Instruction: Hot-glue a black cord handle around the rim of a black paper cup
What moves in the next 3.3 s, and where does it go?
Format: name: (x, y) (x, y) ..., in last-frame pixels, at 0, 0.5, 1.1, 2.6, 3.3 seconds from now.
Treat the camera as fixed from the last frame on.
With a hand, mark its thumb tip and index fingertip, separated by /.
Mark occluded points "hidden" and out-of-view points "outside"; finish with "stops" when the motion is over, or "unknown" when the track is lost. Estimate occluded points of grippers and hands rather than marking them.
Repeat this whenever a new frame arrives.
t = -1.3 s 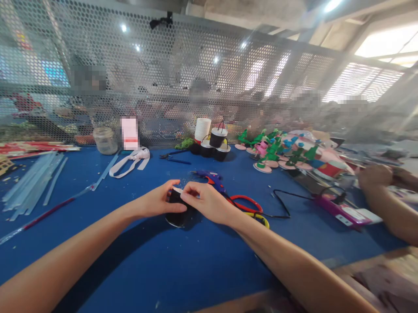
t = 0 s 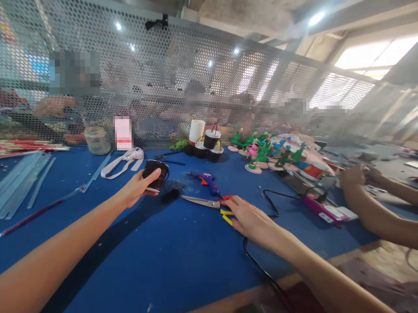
scissors with red and yellow handles: (219, 205) (219, 205) (219, 205) (203, 203) (198, 202)
black power cable: (246, 245) (252, 240) (271, 239) (267, 210) (267, 210)
left hand: (162, 169)/(161, 174) (164, 171)/(161, 173) (165, 173)/(163, 174) (153, 163)/(161, 170) (158, 167)/(164, 174)
right hand: (235, 218)/(222, 206) (248, 211)/(244, 213) (256, 216)/(244, 209) (192, 226)/(194, 197) (189, 215)/(194, 195)

